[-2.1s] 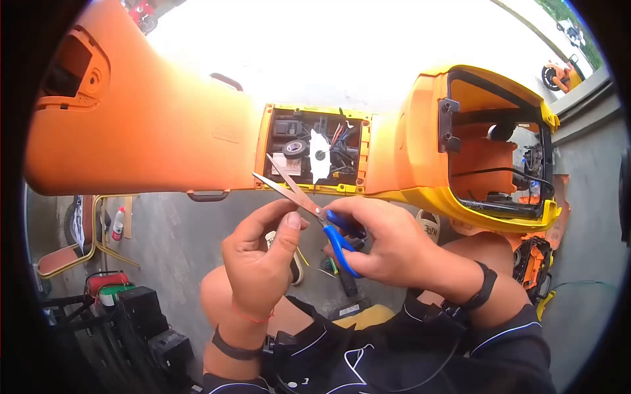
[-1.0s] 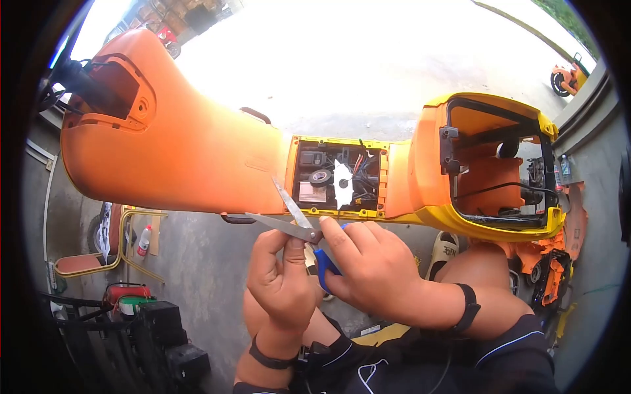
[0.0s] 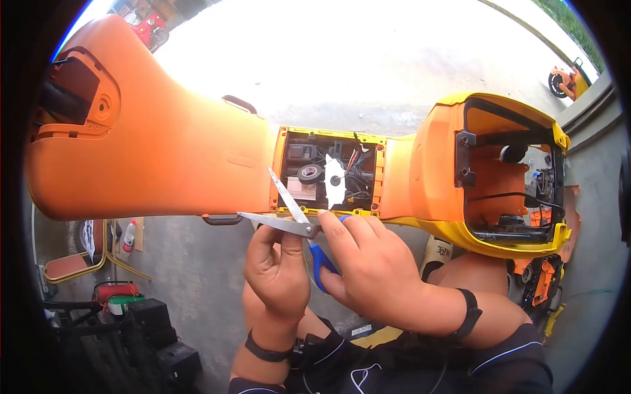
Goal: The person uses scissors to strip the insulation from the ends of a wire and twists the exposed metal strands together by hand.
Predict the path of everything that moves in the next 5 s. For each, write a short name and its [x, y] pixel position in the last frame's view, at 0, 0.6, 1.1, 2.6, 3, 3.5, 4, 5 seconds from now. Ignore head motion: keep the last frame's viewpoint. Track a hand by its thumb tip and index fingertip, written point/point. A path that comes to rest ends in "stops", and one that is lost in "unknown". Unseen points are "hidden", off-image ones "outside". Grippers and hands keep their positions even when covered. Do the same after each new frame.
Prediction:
blue-handled scissors: [309, 230] [309, 233] [305, 241] [314, 248] [310, 248] [320, 222] [316, 243] [320, 249]
thin yellow wire: [306, 262] [308, 269] hidden hidden hidden [304, 241] [306, 258] [309, 289]
left hand: [292, 231]/[289, 217] [292, 240]/[289, 219] [283, 247]/[282, 232] [299, 251]/[297, 238] [294, 249]/[294, 238] [296, 246]/[301, 238] [298, 246]/[300, 234] [305, 253]/[305, 240]
right hand: [326, 261]/[327, 213] [329, 267]/[329, 219] [337, 269]/[332, 224] [345, 272]/[336, 229] [344, 273]/[332, 229] [338, 266]/[335, 221] [345, 276]/[336, 229] [352, 275]/[338, 233]

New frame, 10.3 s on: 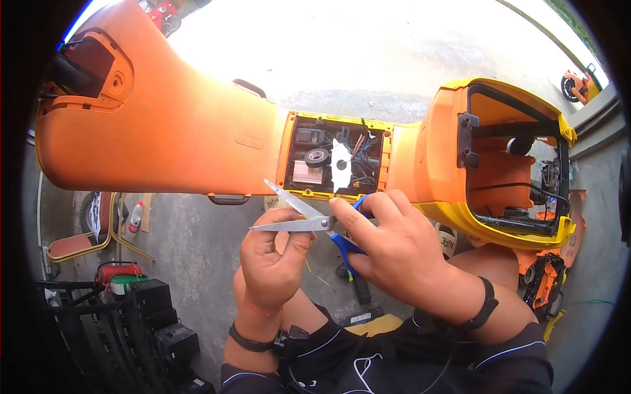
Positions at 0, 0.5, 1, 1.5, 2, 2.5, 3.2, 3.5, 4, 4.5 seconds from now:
blue-handled scissors: [325, 224] [319, 225] [355, 188] [365, 190] [414, 190] [447, 141] [455, 136] [476, 146] [479, 188] [468, 182]
thin yellow wire: [307, 262] [303, 264] [300, 254] [312, 286] [361, 245] [402, 207] [406, 228] [408, 238] [411, 256] [402, 264]
left hand: [308, 226]/[306, 218] [304, 230]/[301, 223] [299, 222]/[300, 213] [290, 237]/[288, 225] [377, 232]/[381, 236] [400, 184]/[400, 180] [425, 188]/[427, 179] [427, 212]/[423, 198] [401, 258]/[413, 240] [394, 237]/[402, 217]
right hand: [354, 246]/[342, 204] [350, 244]/[334, 211] [344, 219]/[345, 209] [393, 223]/[402, 177] [444, 219]/[455, 168] [449, 187]/[465, 140] [444, 180]/[458, 133] [447, 194]/[455, 155] [420, 243]/[435, 192] [434, 234]/[449, 192]

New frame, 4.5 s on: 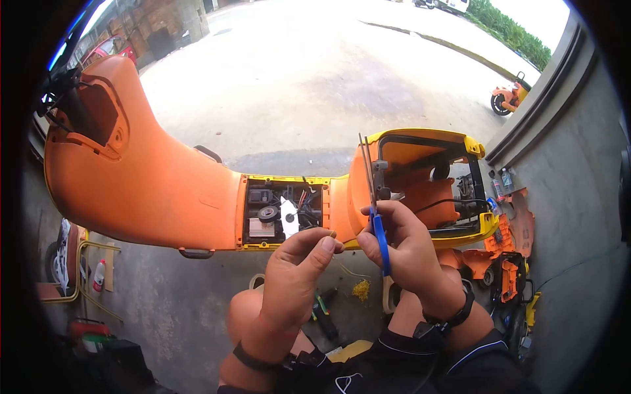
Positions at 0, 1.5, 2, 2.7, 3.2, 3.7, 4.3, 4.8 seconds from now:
blue-handled scissors: [374, 204] [352, 232] [348, 231] [347, 232] [344, 231] [344, 230] [332, 242] [358, 208]
thin yellow wire: [340, 262] hidden hidden hidden hidden [336, 232] [321, 248] [317, 257]
left hand: [330, 244]/[334, 233] [340, 232]/[339, 218] [334, 232]/[334, 219] unknown
right hand: [357, 239]/[364, 214] [362, 257]/[363, 217] [358, 258]/[359, 214] [359, 259]/[361, 213] [358, 259]/[359, 212] [361, 257]/[358, 214] [339, 270]/[337, 249] [355, 224]/[350, 224]

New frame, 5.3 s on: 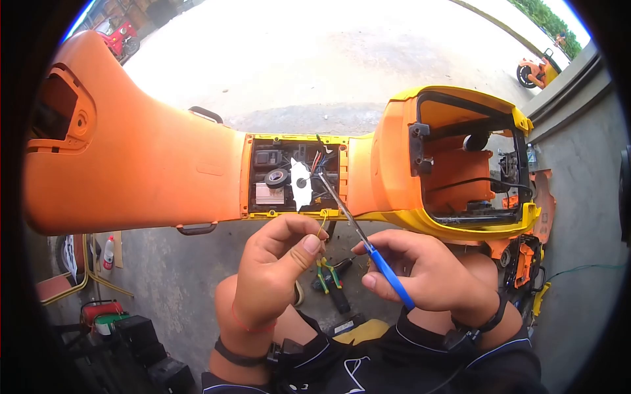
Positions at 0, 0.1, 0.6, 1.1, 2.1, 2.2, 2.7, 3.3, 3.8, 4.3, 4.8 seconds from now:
blue-handled scissors: [361, 234] [365, 240] [388, 251] [385, 252] [393, 219] [386, 215] [324, 255] [314, 260] [318, 183] [325, 190] hidden
thin yellow wire: [324, 236] [325, 236] [350, 233] [351, 229] [318, 257] [311, 265] [316, 264] hidden hidden hidden [295, 231]
left hand: [318, 240]/[322, 234] [320, 237]/[324, 231] [345, 225]/[347, 215] [344, 220]/[344, 206] [323, 256]/[313, 250] [315, 261]/[299, 257] [331, 284]/[325, 279] [267, 269]/[276, 268] [215, 199]/[219, 194] [249, 208]/[254, 202] [284, 240]/[291, 230]
right hand: [361, 285]/[358, 254] [368, 290]/[366, 258] [396, 294]/[391, 263] [396, 293]/[391, 260] [390, 268]/[385, 237] [401, 257]/[386, 242] [354, 311]/[347, 294] [329, 326]/[307, 283] [323, 218]/[327, 196] [330, 206]/[330, 202] [300, 232]/[288, 194]

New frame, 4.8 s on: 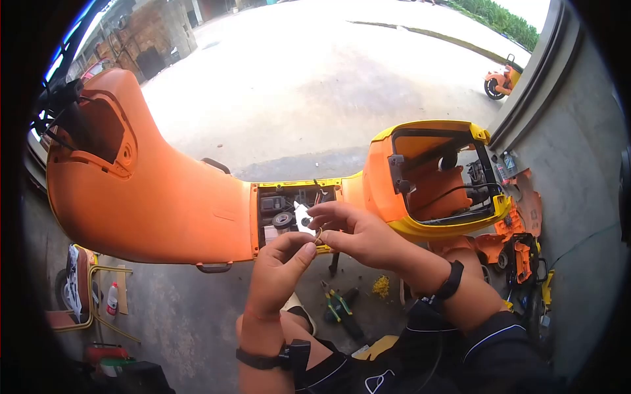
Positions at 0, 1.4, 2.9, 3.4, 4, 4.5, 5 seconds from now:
thin yellow wire: [317, 239] [339, 266] [327, 281] [326, 271] [329, 274] [331, 286] [340, 276]
left hand: [311, 245]/[315, 240] [336, 271]/[339, 272] [322, 290]/[327, 294] [318, 278]/[323, 284] [326, 278]/[333, 283] [337, 291]/[333, 285] [337, 284]/[334, 281]
right hand: [322, 238]/[309, 215] [348, 261]/[343, 260] [347, 247]/[348, 246] [338, 281]/[328, 266] [332, 263]/[331, 268] [338, 284]/[344, 275] [354, 273]/[364, 265]

